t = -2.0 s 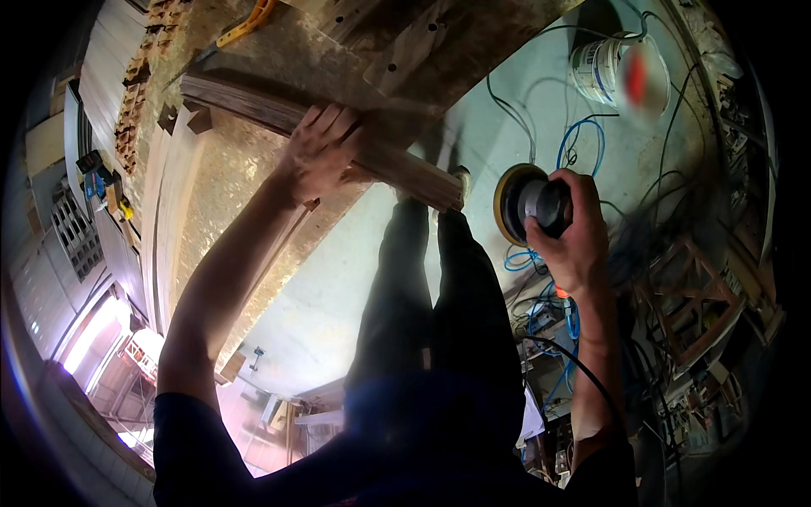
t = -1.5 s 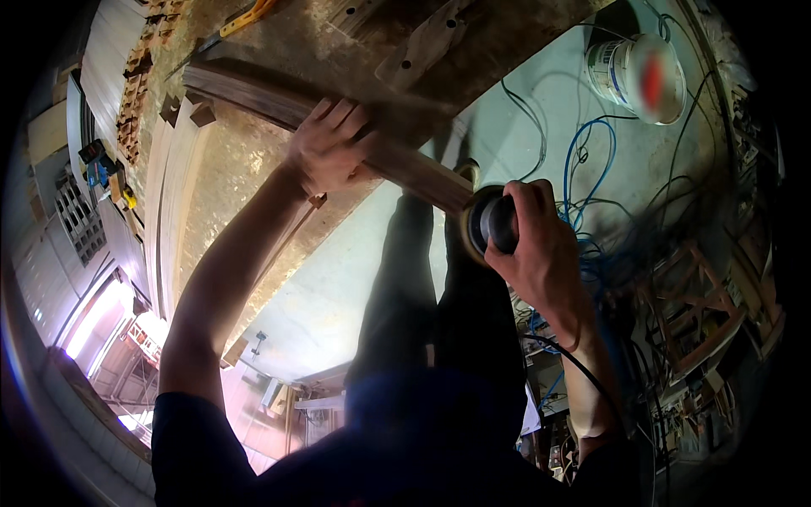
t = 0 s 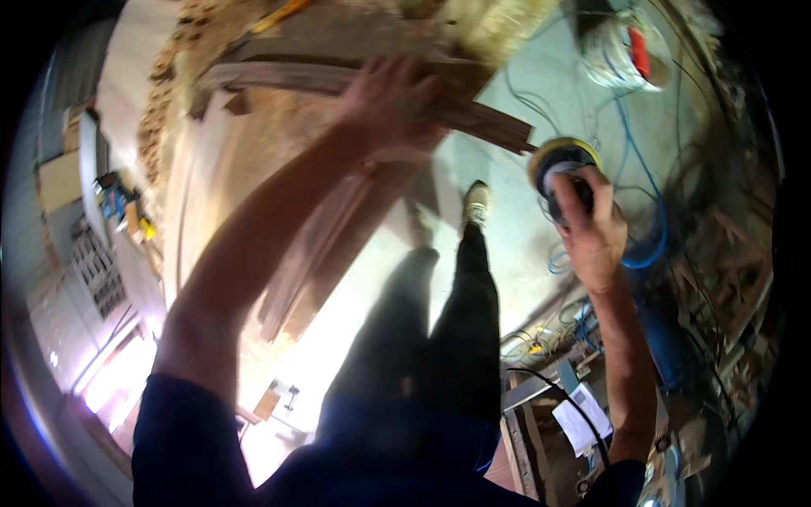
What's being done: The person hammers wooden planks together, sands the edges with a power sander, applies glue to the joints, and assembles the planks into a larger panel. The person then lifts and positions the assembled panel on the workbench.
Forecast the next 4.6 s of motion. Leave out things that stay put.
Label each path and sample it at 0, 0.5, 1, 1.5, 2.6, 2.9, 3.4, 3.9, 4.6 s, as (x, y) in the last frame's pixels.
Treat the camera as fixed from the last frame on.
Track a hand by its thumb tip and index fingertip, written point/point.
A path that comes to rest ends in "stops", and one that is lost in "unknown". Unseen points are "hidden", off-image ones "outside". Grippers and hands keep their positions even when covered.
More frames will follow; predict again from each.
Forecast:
round power sander: (565, 177) (529, 277) (486, 280) (458, 284) (434, 240) (446, 245) (432, 262) (453, 259) (429, 240)
bundle of short grooved planks: (374, 91) (399, 100) stops
bundle of short grooved planks: (314, 253) (310, 243) (284, 265) (290, 271) (293, 256) (292, 260) stops
left hand: (436, 127)/(435, 81) (314, 250)/(296, 230) (207, 283)/(227, 277) (352, 281)/(325, 243) (362, 255)/(345, 223) (362, 262)/(346, 235) (374, 265)/(359, 246) stops
right hand: (567, 209)/(556, 176) (532, 293)/(535, 255) (494, 294)/(494, 257) (467, 301)/(466, 262) (452, 269)/(428, 234) (460, 259)/(443, 210) (448, 290)/(419, 259) (467, 288)/(442, 250) (435, 238)/(416, 206)

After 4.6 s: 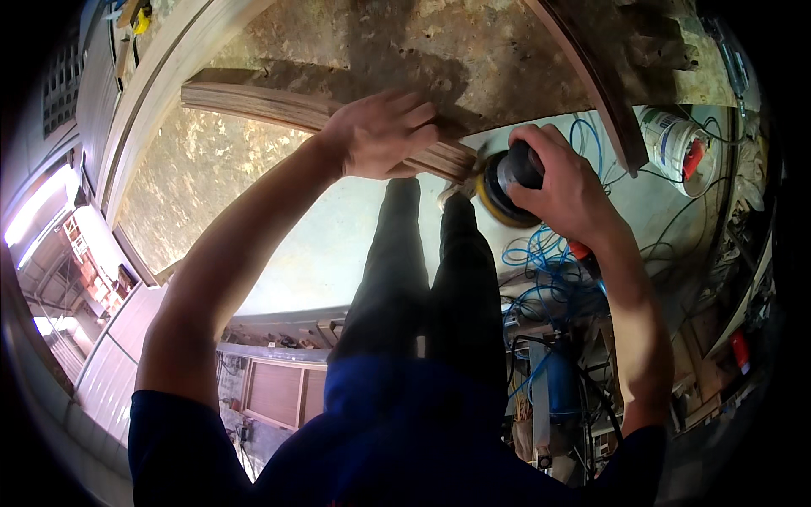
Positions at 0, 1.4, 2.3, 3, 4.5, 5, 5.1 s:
round power sander: (511, 181) (512, 192) (659, 274) hidden hidden hidden hidden
bundle of short grooved planks: (329, 119) (330, 113) (310, 117) hidden outside hidden hidden
left hand: (412, 167)/(422, 133) (428, 147)/(438, 116) (393, 153)/(395, 108) (451, 348)/(421, 334) outside unknown
right hand: (519, 183)/(518, 142) (507, 225)/(482, 204) (654, 280)/(673, 268) (681, 176)/(689, 171) outside unknown

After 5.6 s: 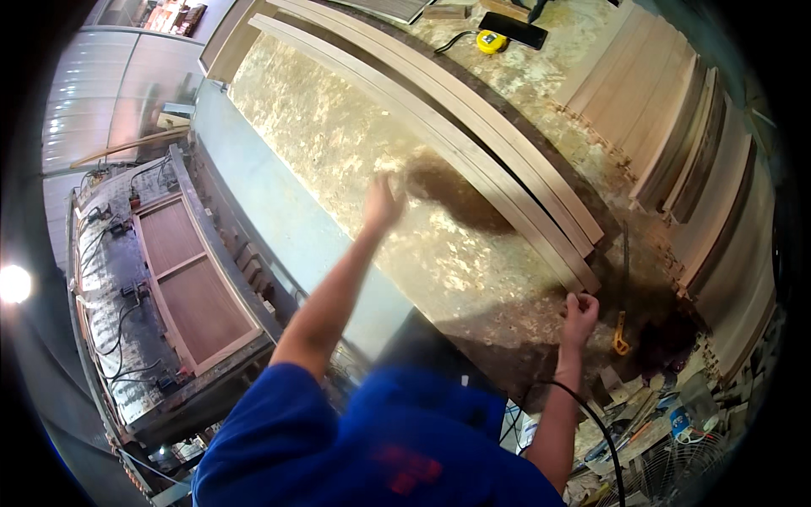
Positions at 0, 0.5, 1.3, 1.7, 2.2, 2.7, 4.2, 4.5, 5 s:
long wooden rail: (444, 143) (444, 143) (444, 143) (417, 122) (416, 158) (424, 161) (379, 137) (373, 140) (372, 141)
long wooden rail: (451, 133) (451, 133) (451, 133) (451, 133) (451, 133) (443, 151) (416, 125) (408, 121) (385, 121)
left hand: (406, 191)/(397, 175) (380, 296)/(393, 294) (357, 266)/(362, 259) (387, 248)/(392, 242) (442, 287)/(446, 281) (439, 336)/(441, 330) (429, 186)/(431, 181) (433, 184)/(426, 187) (436, 187)/(416, 187)
right hand: (572, 295)/(579, 296) (535, 329)/(543, 322) (394, 293)/(396, 281) (605, 284)/(601, 292) (532, 306)/(555, 298) (574, 274)/(592, 269) (572, 301)/(595, 286) (563, 297)/(573, 280) (546, 304)/(563, 274)

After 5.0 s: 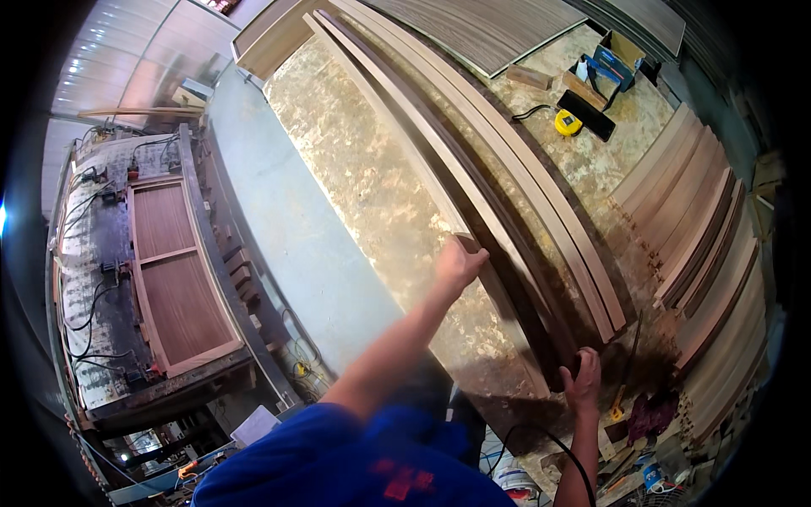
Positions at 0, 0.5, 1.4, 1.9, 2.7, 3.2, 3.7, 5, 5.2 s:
long wooden rail: (433, 190) (440, 182) (420, 171) (371, 197) (377, 455) (441, 248) (477, 202) (525, 260) (525, 260)
long wooden rail: (464, 180) (459, 171) (450, 162) (396, 180) (416, 416) (457, 236) (488, 193) (538, 249) (538, 249)
long wooden rail: (509, 165) (509, 165) (509, 165) (509, 165) (509, 165) (509, 165) (509, 165) (524, 276) (505, 272)
left hand: (485, 253)/(463, 246) (490, 238)/(474, 244) (463, 209)/(446, 216) (429, 234)/(423, 231) (350, 402)/(356, 394) (397, 177)/(412, 169) (410, 137)/(438, 120) (478, 182)/(499, 189) (491, 208)/(501, 208)
right hand: (561, 374)/(582, 351) (550, 365)/(572, 346) (522, 378)/(559, 354) (485, 463)/(504, 464) unknown

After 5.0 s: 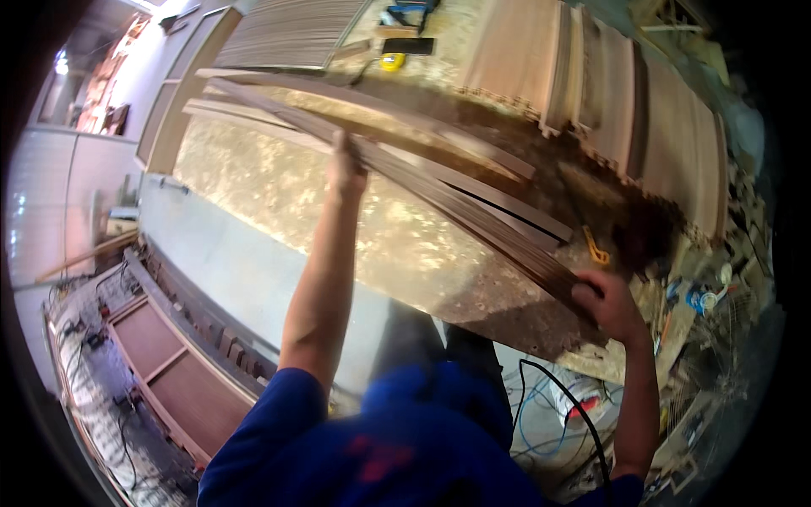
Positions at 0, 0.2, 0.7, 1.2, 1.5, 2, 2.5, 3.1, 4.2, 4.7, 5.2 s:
long wooden rail: (412, 180) (397, 187) (422, 302) (481, 284) (497, 288) (491, 293) (482, 299) (496, 300) (446, 265) (454, 283) (454, 267)
blue-handled hand tool: hidden hidden (642, 363) (642, 363) (633, 356) (660, 369) stops
left hand: (334, 133)/(356, 131) (355, 146)/(370, 145) (368, 254)/(381, 262) (431, 278)/(427, 292) (509, 307)/(523, 284) (521, 300)/(522, 295) (523, 311)/(532, 300) (532, 308)/(537, 303) (523, 307)/(524, 300) (517, 310)/(523, 301) (467, 333)/(479, 304)
right hand: (569, 298)/(576, 272) (557, 336)/(573, 300) (572, 396)/(579, 378) (623, 361)/(635, 355) (621, 372)/(629, 368) (650, 380)/(656, 378) (633, 306)/(640, 307) (623, 343)/(625, 344) (606, 345)/(619, 336) (612, 344)/(625, 336) (674, 316)/(686, 327)

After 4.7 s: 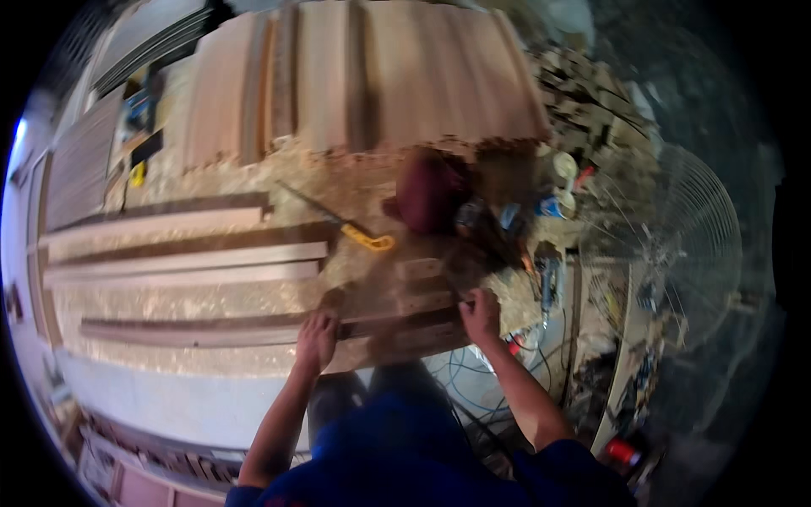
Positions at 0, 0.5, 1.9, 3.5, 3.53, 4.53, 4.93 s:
long wooden rail: (272, 332) (190, 319) stops
glue cup with red brush: (558, 205) (558, 205) (289, 390) (206, 271) stops
short grooved plank: (522, 76) (522, 76) (522, 76) (481, 83) (470, 93) (327, 330) (259, 370)
bundle of short grooved planks: (360, 76) (360, 76) (360, 76) (365, 58) (367, 58) (336, 351) (257, 386)
left hand: (334, 330)/(336, 319) (298, 374)/(288, 347) (298, 413)/(273, 396) (368, 149)/(341, 126) (368, 151)/(340, 129) (317, 380)/(312, 336) (242, 386)/(251, 360)
right hand: (463, 306)/(473, 292) (533, 236)/(557, 237) (278, 429)/(275, 424) (491, 129)/(494, 126) (479, 136)/(482, 132) (408, 310)/(368, 279) (311, 385)/(298, 353)

